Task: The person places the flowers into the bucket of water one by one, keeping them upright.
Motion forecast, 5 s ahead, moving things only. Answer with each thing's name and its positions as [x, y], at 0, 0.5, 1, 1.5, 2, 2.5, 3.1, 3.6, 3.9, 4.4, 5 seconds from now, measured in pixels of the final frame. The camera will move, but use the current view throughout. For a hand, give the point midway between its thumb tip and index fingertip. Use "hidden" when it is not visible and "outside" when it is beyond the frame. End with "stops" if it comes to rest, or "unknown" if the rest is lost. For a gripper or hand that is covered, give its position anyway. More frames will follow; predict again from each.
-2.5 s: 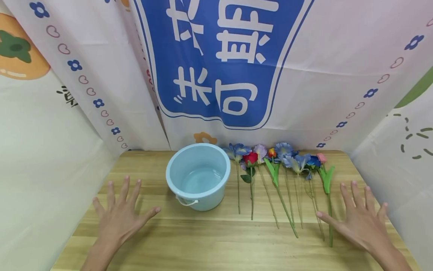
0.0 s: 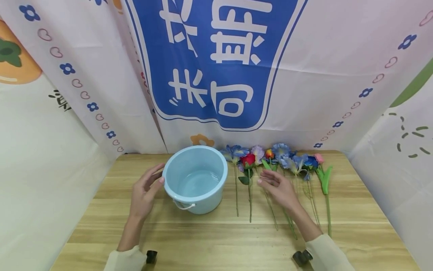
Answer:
red rose: [248, 161] [248, 161] [248, 161] [247, 161] [252, 154] [254, 138] [245, 118] [238, 104] [228, 106] [215, 111] [202, 122]
right hand: [255, 174] [249, 174] [243, 176] [242, 176] [247, 169] [248, 156] [239, 140] [228, 128] [220, 129] [209, 133] [199, 142]

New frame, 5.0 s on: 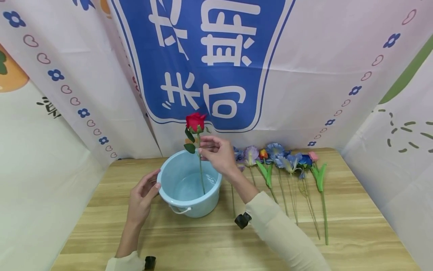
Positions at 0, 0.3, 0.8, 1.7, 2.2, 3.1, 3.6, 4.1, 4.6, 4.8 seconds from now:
red rose: [196, 124] [186, 128] [178, 134] [175, 147] stops
right hand: [193, 145] [187, 147] [179, 152] [180, 155] [200, 146] [231, 157] [231, 166] [228, 172] [227, 175] [226, 176]

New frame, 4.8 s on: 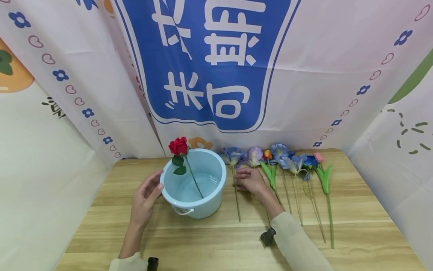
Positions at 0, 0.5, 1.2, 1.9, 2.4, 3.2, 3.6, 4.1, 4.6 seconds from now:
blue iris flower: [233, 156] [236, 149] [237, 132] [222, 110] [213, 103] [200, 117] [197, 121] [191, 126] [195, 136]
right hand: [230, 176] [232, 172] [235, 159] [219, 141] [208, 136] [195, 147] [194, 149] [192, 152] [192, 157]

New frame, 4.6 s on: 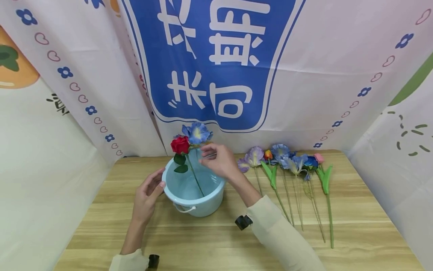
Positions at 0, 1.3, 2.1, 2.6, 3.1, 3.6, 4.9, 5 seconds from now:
yellow and red tulip: [272, 175] [272, 175] [272, 175] [272, 175] [271, 174] [270, 174] [271, 159] [270, 158]
right hand: [195, 155] [242, 160] [270, 169] [271, 175] [269, 180] [266, 183] [267, 168] [267, 166]

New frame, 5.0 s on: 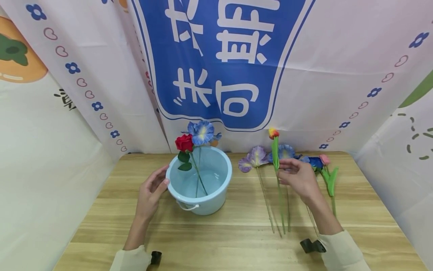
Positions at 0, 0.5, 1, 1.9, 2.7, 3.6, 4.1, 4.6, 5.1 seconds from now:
yellow and red tulip: [275, 157] [266, 142] [250, 126] [223, 98] [193, 126] [177, 144] [177, 154] stops
right hand: [271, 166] [262, 156] [246, 142] [217, 117] [191, 141] [178, 159] [181, 163] [193, 157] [228, 147]

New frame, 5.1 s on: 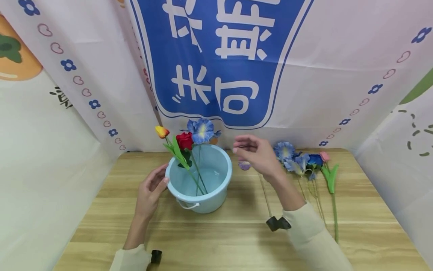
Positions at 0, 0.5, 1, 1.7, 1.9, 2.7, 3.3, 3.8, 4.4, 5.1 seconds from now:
blue iris flower: [299, 164] [299, 164] [299, 164] [299, 164] [299, 164] [299, 164] [301, 151] [294, 138] [269, 120] [241, 102]
right hand: [228, 145] [267, 150] [293, 159] [301, 175] [300, 178] [297, 183] [296, 171] [287, 160] [263, 145] [236, 128]

